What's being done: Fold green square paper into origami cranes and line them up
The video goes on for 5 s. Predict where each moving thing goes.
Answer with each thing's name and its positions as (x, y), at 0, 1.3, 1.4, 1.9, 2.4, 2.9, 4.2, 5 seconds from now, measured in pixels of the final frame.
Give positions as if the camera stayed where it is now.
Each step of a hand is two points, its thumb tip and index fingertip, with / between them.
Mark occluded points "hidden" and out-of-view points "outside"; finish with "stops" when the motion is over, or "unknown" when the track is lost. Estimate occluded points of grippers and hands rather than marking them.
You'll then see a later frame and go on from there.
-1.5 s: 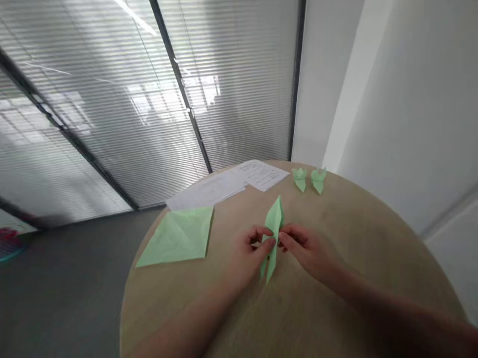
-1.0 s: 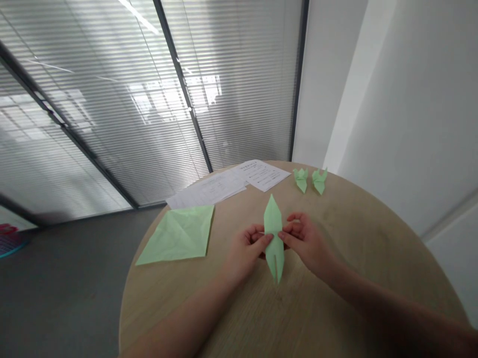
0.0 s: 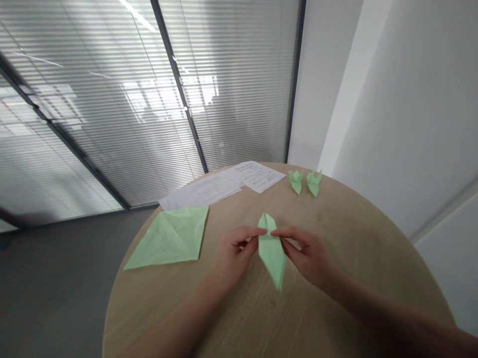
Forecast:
partly folded green origami crane: (270, 247) (269, 259) (269, 262) (271, 262) (273, 264) (269, 283) (271, 272) (273, 273)
left hand: (259, 237)/(268, 233) (260, 234)/(258, 227) (261, 235)/(260, 236) (263, 233)/(255, 230) (267, 238)/(269, 247) (249, 223)/(251, 229) (273, 247)/(271, 255) (264, 233)/(263, 242)
right hand: (278, 240)/(269, 237) (261, 253)/(264, 259) (262, 255)/(270, 263) (262, 253)/(259, 258) (263, 255)/(263, 262) (258, 274)/(272, 279) (259, 263)/(271, 271) (261, 264)/(275, 271)

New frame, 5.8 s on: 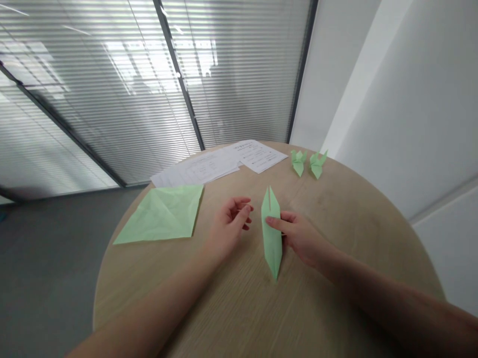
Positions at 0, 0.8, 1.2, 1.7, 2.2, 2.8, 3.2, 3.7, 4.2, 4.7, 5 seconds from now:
partly folded green origami crane: (272, 231) (272, 226) (272, 228) (262, 225) (256, 222) (260, 224) (260, 224) (261, 226) (262, 216) (265, 205) (265, 207)
left hand: (251, 207)/(252, 202) (260, 227)/(270, 225) (259, 229)/(269, 227) (261, 216)/(256, 222) (256, 214)/(251, 218) (259, 215)/(263, 222) (259, 217)/(260, 228) (259, 215)/(255, 230) (256, 213)/(258, 217) (257, 214)/(258, 214) (258, 215)/(254, 202)
right hand: (264, 218)/(263, 223) (271, 209)/(266, 215) (270, 212)/(268, 220) (268, 215)/(270, 197) (261, 228)/(256, 215) (263, 221)/(269, 211) (264, 216)/(267, 226) (264, 215)/(268, 225) (264, 220)/(270, 229) (265, 219)/(265, 228) (264, 223)/(267, 214)

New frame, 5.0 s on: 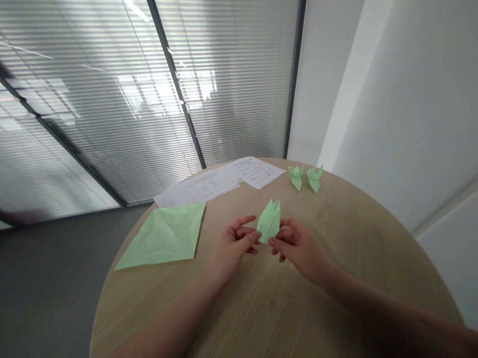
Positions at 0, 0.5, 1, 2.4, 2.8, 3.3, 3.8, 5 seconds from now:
partly folded green origami crane: (268, 225) (269, 228) (266, 230) (261, 238) (259, 242) (264, 233) (266, 226) (268, 222)
left hand: (262, 233)/(257, 219) (260, 235)/(265, 229) (259, 232)/(261, 234) (265, 234)/(264, 243) (263, 236)/(258, 246) (267, 238)/(266, 249) (262, 233)/(261, 244) (261, 237)/(265, 236)
right hand: (267, 241)/(271, 232) (266, 238)/(270, 246) (264, 239)/(263, 248) (262, 253)/(269, 264) (258, 259)/(263, 264) (263, 247)/(273, 257) (267, 232)/(272, 243) (266, 241)/(261, 235)

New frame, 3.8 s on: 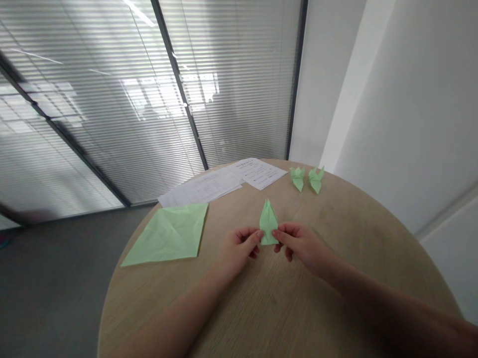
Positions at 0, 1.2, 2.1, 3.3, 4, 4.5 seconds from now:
partly folded green origami crane: (268, 226) (270, 222) (268, 226) (268, 225) (270, 228) (268, 236)
left hand: (264, 232)/(263, 243) (263, 237)/(267, 236) (262, 237)/(259, 225) (263, 234)/(262, 234) (262, 236)/(262, 228) (262, 236)/(264, 236)
right hand: (269, 232)/(274, 243) (268, 241)/(264, 234) (264, 244)/(264, 238) (267, 242)/(264, 236) (266, 238)/(265, 239) (266, 248)/(272, 254)

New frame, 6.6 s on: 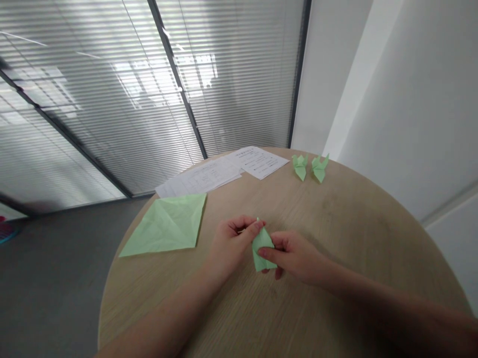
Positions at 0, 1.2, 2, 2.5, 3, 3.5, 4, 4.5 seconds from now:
partly folded green origami crane: (264, 249) (269, 215) (262, 212) (263, 210) (260, 212) (261, 211) (266, 210) (266, 223)
left hand: (263, 221)/(263, 230) (266, 228)/(266, 216) (265, 230)/(262, 213) (263, 228)/(255, 200) (261, 221)/(257, 215) (262, 220)/(262, 217) (262, 224)/(266, 217) (259, 229)/(267, 232)
right hand: (254, 254)/(260, 266) (265, 229)/(263, 233) (266, 226)/(268, 236) (266, 227)/(269, 238) (265, 234)/(268, 214) (269, 228)/(267, 213) (270, 225)/(272, 222) (274, 221)/(274, 222)

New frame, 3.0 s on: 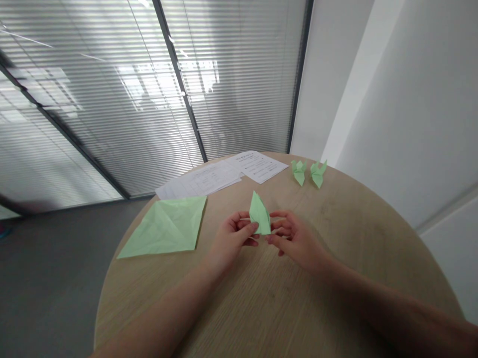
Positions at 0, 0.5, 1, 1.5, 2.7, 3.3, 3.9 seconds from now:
partly folded green origami crane: (260, 216) (261, 215) (266, 213) (266, 227) (267, 226) (266, 226) (264, 223)
left hand: (261, 224)/(257, 219) (263, 224)/(262, 221) (263, 228)/(266, 221) (259, 232)/(267, 236) (262, 227)/(263, 237) (261, 226)/(261, 231) (265, 227)/(267, 229)
right hand: (265, 237)/(268, 218) (269, 231)/(266, 217) (270, 228)/(272, 226) (274, 224)/(274, 226) (268, 227)/(267, 238) (267, 241)/(270, 247) (274, 230)/(267, 227)

